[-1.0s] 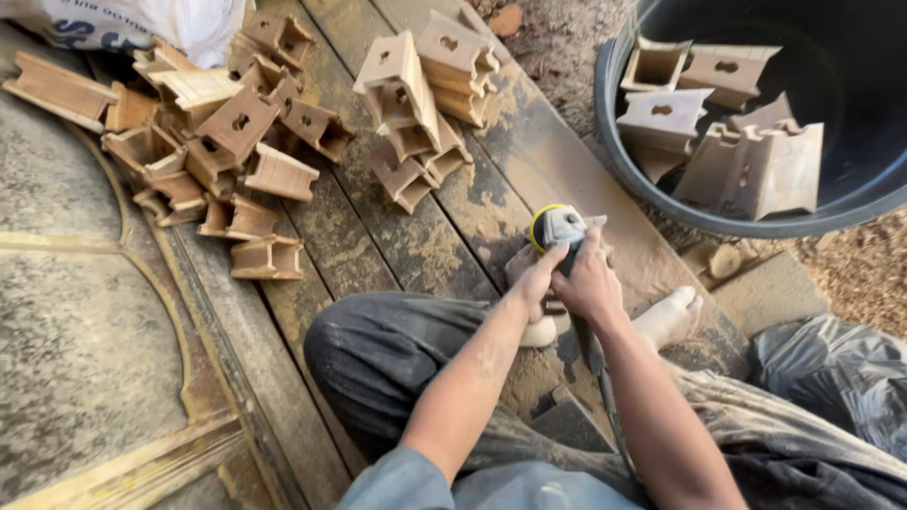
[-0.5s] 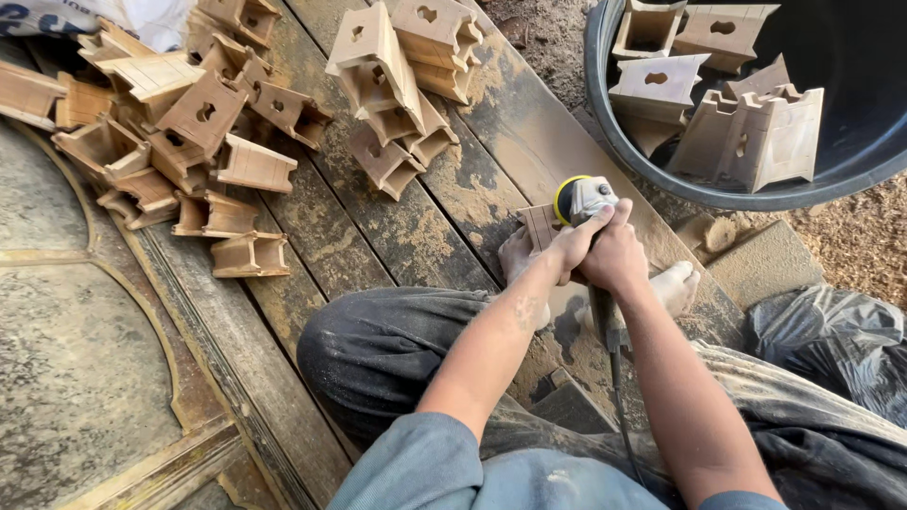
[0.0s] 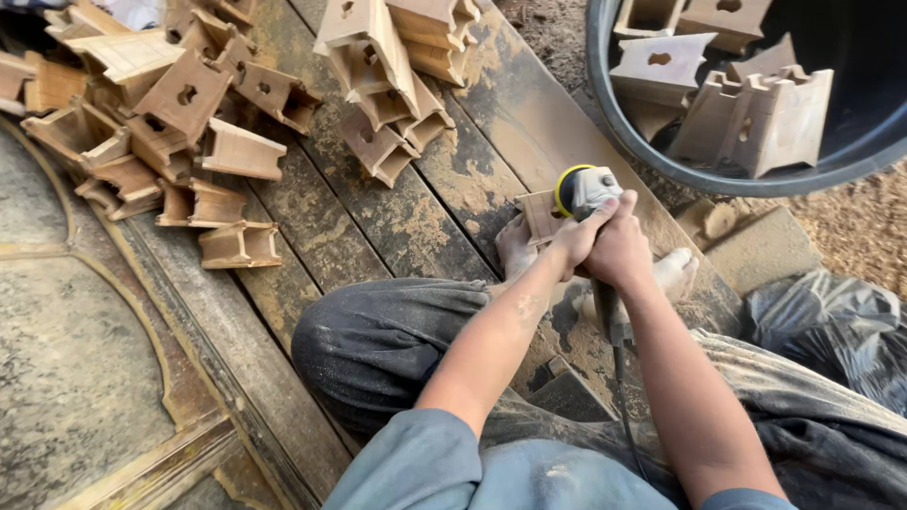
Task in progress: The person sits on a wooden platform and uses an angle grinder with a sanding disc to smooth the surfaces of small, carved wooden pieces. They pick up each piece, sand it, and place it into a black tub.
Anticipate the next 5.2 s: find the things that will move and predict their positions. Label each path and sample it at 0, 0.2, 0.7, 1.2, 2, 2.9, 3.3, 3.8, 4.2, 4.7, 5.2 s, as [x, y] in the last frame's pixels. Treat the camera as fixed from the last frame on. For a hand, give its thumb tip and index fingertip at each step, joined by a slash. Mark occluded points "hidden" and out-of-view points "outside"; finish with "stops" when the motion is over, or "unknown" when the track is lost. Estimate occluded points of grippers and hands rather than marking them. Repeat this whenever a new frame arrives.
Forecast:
angle grinder with yellow sanding disc: [598, 231] [587, 233] [602, 241] [610, 251] [567, 269] [622, 257] [605, 260] [580, 256] [675, 266] [725, 296] [755, 290]
carved wooden piece with keyhole: [556, 213] [556, 213] [556, 213] [556, 213] [556, 213] [556, 213] [556, 213] [556, 213] [562, 200] [574, 206] [740, 33]
left hand: [649, 194]/[608, 219] [640, 192]/[602, 215] [655, 212]/[610, 229] [660, 216]/[620, 228] [595, 229]/[576, 238] [659, 232]/[628, 239] [641, 232]/[613, 242] [592, 224]/[553, 225] [550, 235]/[568, 174] [562, 190]/[574, 209] [594, 74]/[567, 59]
right hand: [587, 216]/[624, 199] [572, 217]/[608, 201] [585, 227]/[632, 210] [607, 228]/[637, 220] [551, 264]/[588, 230] [600, 248]/[651, 228] [579, 258]/[628, 229] [559, 260]/[597, 221] [656, 258]/[727, 239] [712, 275]/[799, 271] [743, 279]/[830, 282]

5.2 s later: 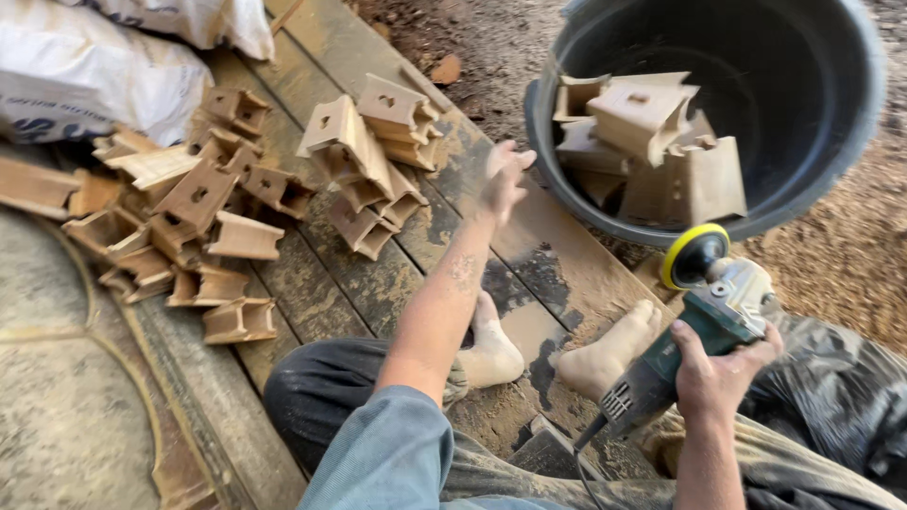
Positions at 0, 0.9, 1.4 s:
angle grinder with yellow sanding disc: [694, 333] [644, 323] [618, 322]
carved wooden piece with keyhole: [642, 116] [654, 70] [654, 70]
pale carved wooden piece: [336, 136] [469, 205] [527, 277]
left hand: [530, 155]/[515, 142] [456, 242]/[460, 195] [513, 308]/[520, 255]
right hand: [682, 323]/[760, 322] [630, 317]/[696, 300] [597, 314]/[667, 293]

